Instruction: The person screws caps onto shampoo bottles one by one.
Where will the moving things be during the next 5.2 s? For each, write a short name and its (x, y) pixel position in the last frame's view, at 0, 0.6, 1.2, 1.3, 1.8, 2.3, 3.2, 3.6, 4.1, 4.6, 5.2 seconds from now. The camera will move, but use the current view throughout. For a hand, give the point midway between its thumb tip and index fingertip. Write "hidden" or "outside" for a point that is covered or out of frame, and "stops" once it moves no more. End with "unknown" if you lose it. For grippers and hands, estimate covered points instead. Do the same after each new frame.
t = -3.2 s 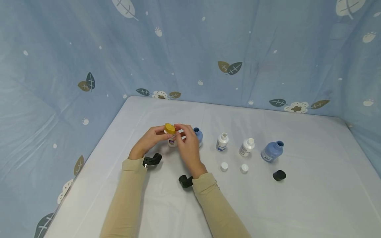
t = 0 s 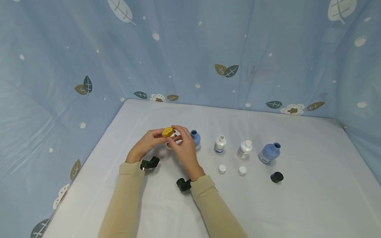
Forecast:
left hand: (169, 136) (169, 135) (169, 136) (169, 136) (168, 136) (168, 137) (168, 136) (169, 136) (168, 137) (168, 135) (160, 117)
right hand: (167, 132) (168, 133) (168, 133) (168, 133) (171, 133) (170, 133) (168, 131) (168, 132) (168, 132) (172, 129) (175, 130)

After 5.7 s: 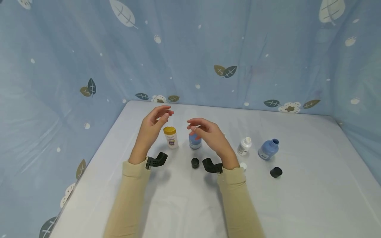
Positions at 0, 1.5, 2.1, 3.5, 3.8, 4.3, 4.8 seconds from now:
black bottle cap: (195, 163) (195, 163) (193, 163) (202, 135) (201, 129) (199, 132) (199, 134)
left hand: (167, 111) (194, 121) (195, 124) (200, 135) (200, 137) stops
right hand: (188, 125) (190, 159) (192, 166) (198, 135) (198, 128) (197, 130) (198, 133)

